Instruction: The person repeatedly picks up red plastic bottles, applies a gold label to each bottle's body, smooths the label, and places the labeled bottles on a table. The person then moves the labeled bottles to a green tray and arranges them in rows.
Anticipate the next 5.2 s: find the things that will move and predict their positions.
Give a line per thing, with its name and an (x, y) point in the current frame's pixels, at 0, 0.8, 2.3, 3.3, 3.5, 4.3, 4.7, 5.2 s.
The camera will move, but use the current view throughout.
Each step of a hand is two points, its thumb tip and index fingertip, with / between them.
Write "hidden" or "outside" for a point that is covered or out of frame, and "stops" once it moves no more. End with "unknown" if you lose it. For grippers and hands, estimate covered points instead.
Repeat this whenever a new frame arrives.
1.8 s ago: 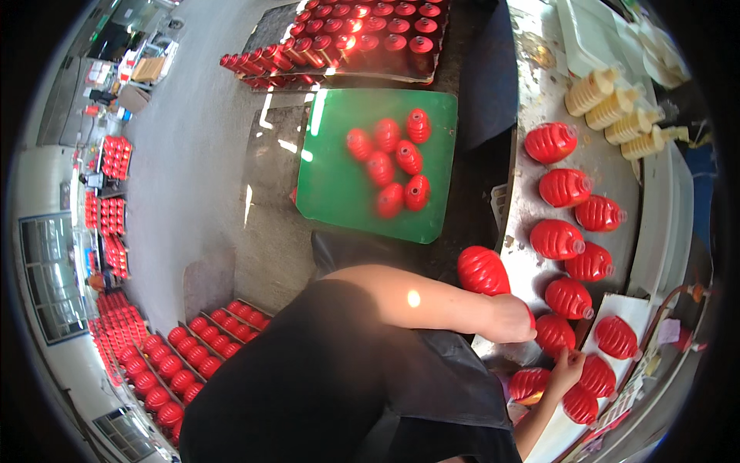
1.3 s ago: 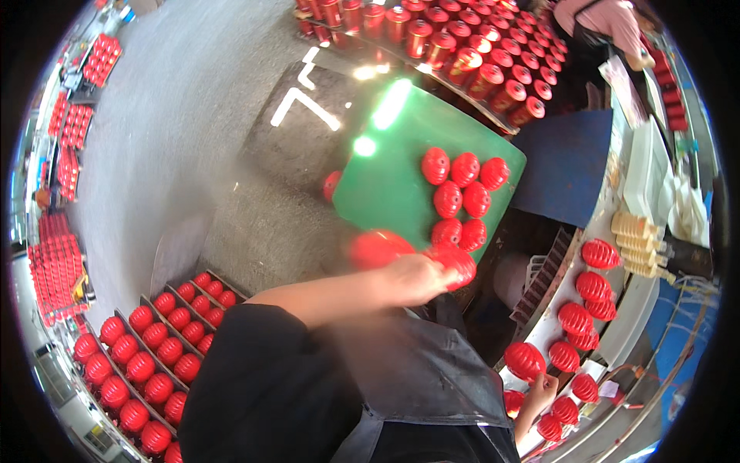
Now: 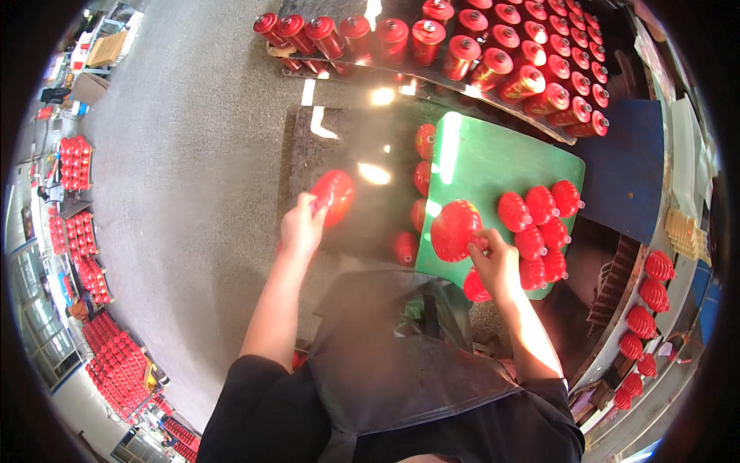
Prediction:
red ribbed bottle: (333, 197) (348, 124) stops
red ribbed bottle: (321, 274) (333, 167) (325, 158) (320, 122) stops
red ribbed bottle: (456, 230) (376, 128) stops
red ribbed bottle: (479, 285) (385, 165) (401, 130) stops
red ribbed bottle: (513, 212) (513, 212) (513, 212) (513, 212) (513, 212) (513, 212) (513, 212) (499, 232)
red ribbed bottle: (531, 273) (531, 273) (531, 273) (531, 273) (531, 273) (531, 273) (531, 269) (536, 302)
left hand: (324, 206)/(313, 200) (343, 125)/(336, 123) (321, 167)/(317, 159) (320, 133)/(306, 115) (334, 169)/(319, 151) (480, 231)/(493, 215) (528, 224)/(536, 217) (533, 257)/(532, 253)
right hand: (470, 246)/(478, 235) (378, 129)/(380, 125) (410, 133)/(409, 127) (406, 135)/(411, 131) (405, 153)/(412, 130) (543, 288)/(554, 291) (548, 273)/(552, 272) (559, 275)/(562, 278)

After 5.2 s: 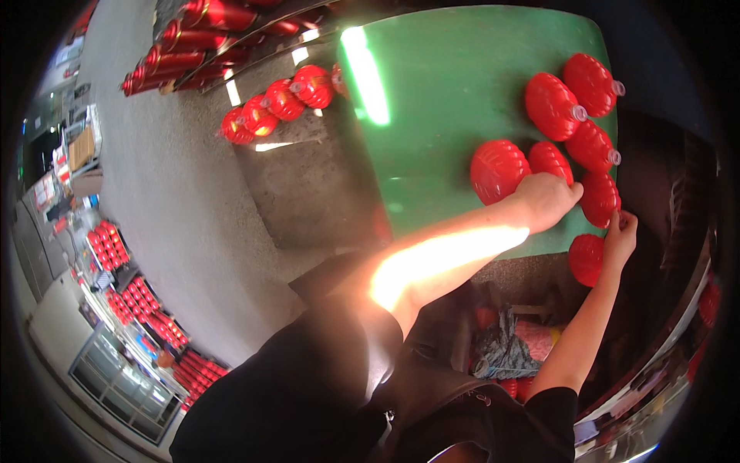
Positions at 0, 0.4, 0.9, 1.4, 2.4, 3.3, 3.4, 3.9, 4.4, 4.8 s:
red ribbed bottle: (499, 172) (332, 215) (253, 205) (261, 191) (260, 160) stops
red ribbed bottle: (550, 164) (396, 189) (277, 160) (281, 153) stops
red ribbed bottle: (599, 198) (520, 236) (297, 165) (304, 146) stops
red ribbed bottle: (589, 259) (518, 307) (334, 215) (340, 179) (341, 137) (337, 131) stops
red ribbed bottle: (553, 106) (553, 106) (553, 106) (553, 106) (553, 106) (553, 106) (553, 106) (544, 89) (539, 87) (405, 154)
red ribbed bottle: (590, 84) (590, 84) (590, 84) (590, 84) (590, 84) (590, 84) (590, 84) (590, 84) (586, 72) (473, 110)
left hand: (566, 200)/(565, 192) (395, 213)/(407, 202) (274, 179)/(274, 168) (285, 166)/(282, 156) (256, 170)/(251, 164) (338, 159)/(340, 146) (396, 155)/(401, 139) (583, 122)/(591, 93) (615, 94)/(609, 81) (474, 154)/(472, 137)
right hand: (616, 210)/(621, 213) (546, 257)/(549, 261) (308, 171)/(318, 168) (303, 152)/(315, 146) (346, 146)/(350, 137) (513, 193)/(524, 179) (590, 206)/(608, 200) (589, 133)/(599, 136) (599, 132)/(603, 130) (606, 150)/(613, 147)

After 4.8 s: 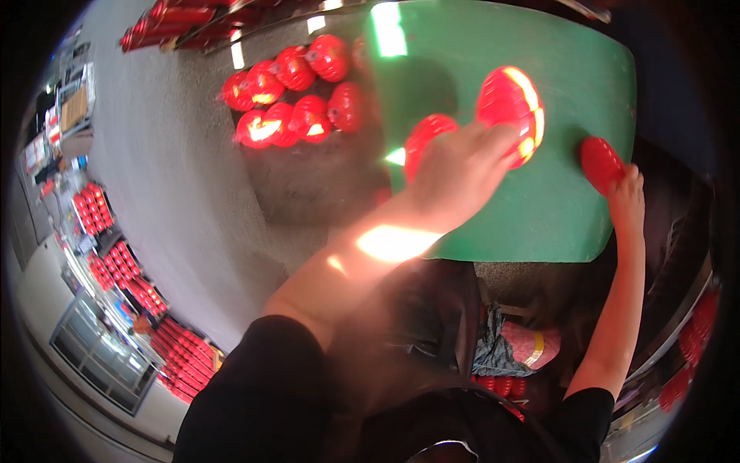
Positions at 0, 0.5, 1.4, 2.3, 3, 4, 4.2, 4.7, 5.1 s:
red ribbed bottle: (430, 145) (276, 213) (291, 182) (301, 166) stops
red ribbed bottle: (510, 113) (312, 181) (323, 163) stops
red ribbed bottle: (602, 164) (418, 196) (356, 158) (355, 156) (355, 156) (355, 155) (364, 155) stops
left hand: (505, 159)/(507, 141) (313, 199)/(314, 190) (319, 177)/(319, 169) (302, 178)/(291, 169) (301, 181)/(290, 167) (313, 186)/(303, 167) (327, 186)/(324, 171) (325, 185)/(321, 169) (408, 180)/(397, 150)
right hand: (618, 174)/(625, 172) (469, 219)/(478, 219) (363, 169)/(381, 164) (464, 226)/(482, 212) (340, 183)/(339, 167) (354, 179)/(359, 158) (367, 181)/(368, 161) (360, 183)/(362, 162) (425, 238)/(440, 217)

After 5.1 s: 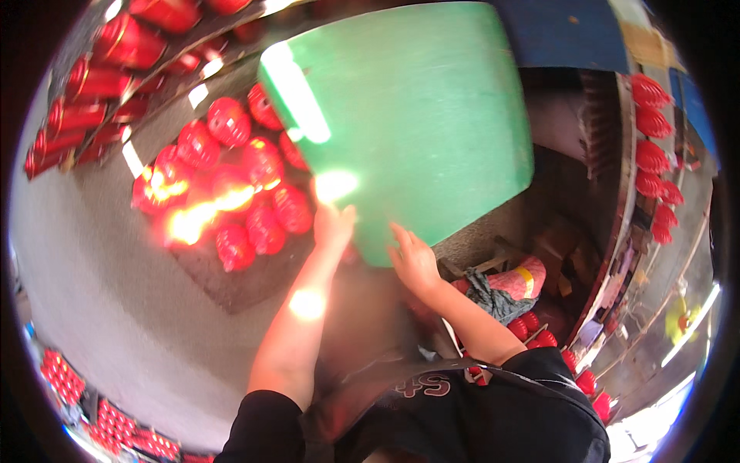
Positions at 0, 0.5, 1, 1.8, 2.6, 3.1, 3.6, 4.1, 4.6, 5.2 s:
green tray: (402, 125) (449, 129) (587, 111) (566, 85) stops
left hand: (347, 207)/(324, 185) (378, 211)/(373, 189) (654, 260)/(646, 227) (347, 364)/(340, 353) (376, 342)/(372, 339) (366, 343)/(366, 339) (372, 340)/(372, 338) (373, 339)/(371, 338) (372, 336)/(372, 333) (358, 312)/(355, 309)
right hand: (390, 248)/(393, 222) (469, 299)/(478, 273) (621, 237)/(623, 229) (557, 101)/(544, 76) (388, 71)/(378, 47) (394, 77)/(395, 53) (328, 105)/(314, 85) (257, 150)/(242, 137) (214, 184)/(195, 169) (380, 231)/(362, 196)

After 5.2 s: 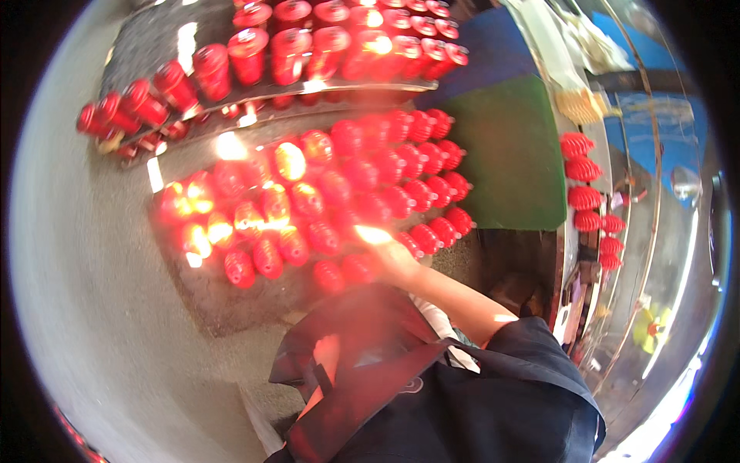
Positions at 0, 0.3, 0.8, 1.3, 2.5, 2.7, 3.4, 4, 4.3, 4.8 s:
red ribbed bottle: (576, 146) (576, 146) (576, 146) (566, 143) (375, 300) (301, 346) (147, 282) (169, 256) (169, 251) (171, 247)
red ribbed bottle: (582, 169) (582, 169) (582, 169) (582, 169) (530, 197) (352, 261) (153, 226) (160, 215) stops
red ribbed bottle: (584, 198) (584, 198) (580, 196) (583, 240) (598, 258) (567, 258) (307, 317) (298, 311) (291, 314) (277, 318)
red ribbed bottle: (587, 221) (587, 221) (587, 221) (587, 220) (588, 217) (543, 209) (277, 314) (263, 310) (257, 313) (245, 314)
left hand: (337, 342)/(334, 340) (348, 330)/(342, 329) (540, 158)/(539, 149) (582, 143)/(581, 134) (537, 217)/(538, 203) (356, 283)/(348, 273) (147, 233)/(143, 230) (153, 217)/(149, 215) (153, 213)/(148, 209) (148, 237)/(144, 235)
right hand: (365, 255)/(354, 229) (514, 227)/(519, 213) (593, 190)/(592, 188) (596, 222)/(599, 220) (603, 222)/(603, 219) (570, 220)/(569, 212) (297, 332)/(286, 323) (281, 334)/(270, 325) (274, 337)/(264, 328) (259, 333)/(251, 326)

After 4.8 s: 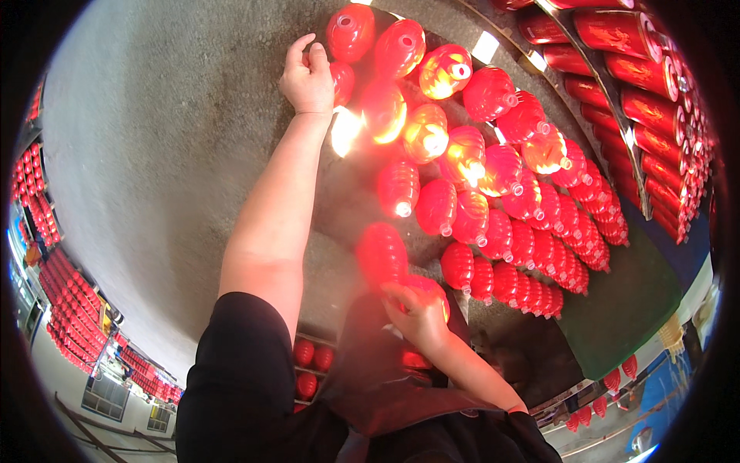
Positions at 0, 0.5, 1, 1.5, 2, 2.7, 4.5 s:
red ribbed bottle: (424, 301) (391, 251) (363, 209) (351, 193) (358, 171) (358, 166) (365, 172)
red ribbed bottle: (382, 257) (345, 196) (321, 152) stops
left hand: (319, 45)/(313, 37) (280, 119)/(287, 110) (307, 169)/(307, 153) (315, 170)/(308, 157) (315, 174)/(305, 151) (358, 190)/(361, 178) (352, 193)/(345, 176)
right hand: (387, 298)/(386, 286) (338, 225)/(339, 212) (317, 179)/(319, 167) (347, 206)/(345, 192) (357, 201)/(364, 192) (397, 197)/(404, 200) (498, 357)/(505, 348)

